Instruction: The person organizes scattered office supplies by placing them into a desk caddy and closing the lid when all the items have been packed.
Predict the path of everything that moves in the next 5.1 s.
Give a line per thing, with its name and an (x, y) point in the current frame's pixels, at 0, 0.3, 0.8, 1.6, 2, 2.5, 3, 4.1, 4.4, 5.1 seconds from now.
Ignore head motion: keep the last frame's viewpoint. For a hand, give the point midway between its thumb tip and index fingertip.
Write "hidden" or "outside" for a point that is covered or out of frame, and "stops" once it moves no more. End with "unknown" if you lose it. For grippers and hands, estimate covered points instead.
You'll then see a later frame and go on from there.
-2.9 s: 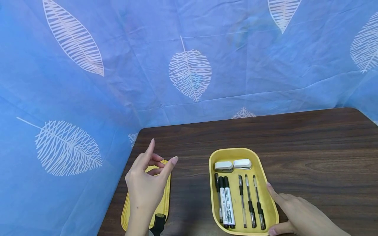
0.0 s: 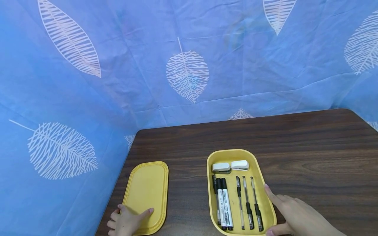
yellow plastic lid: (146, 196) (146, 196) (146, 196) (147, 194) (149, 193) (152, 191) (156, 189) (159, 186) (163, 183) (179, 179)
left hand: (141, 208) (141, 208) (140, 204) (140, 200) (142, 198) (144, 193) (150, 189) (172, 185) (179, 184) (202, 184)

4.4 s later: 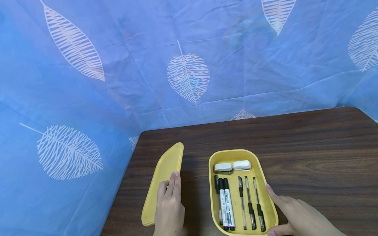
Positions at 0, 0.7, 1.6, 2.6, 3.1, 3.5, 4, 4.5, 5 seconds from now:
yellow plastic lid: (164, 183) (180, 179) (211, 178) (227, 179) (232, 182) (234, 183) (241, 177) (244, 187) (242, 191)
left hand: (180, 184) (202, 184) (237, 190) (218, 176) (200, 172) (206, 180) (212, 175) (217, 184) (216, 187)
right hand: (273, 207) (273, 206) (239, 182) (255, 182) unknown

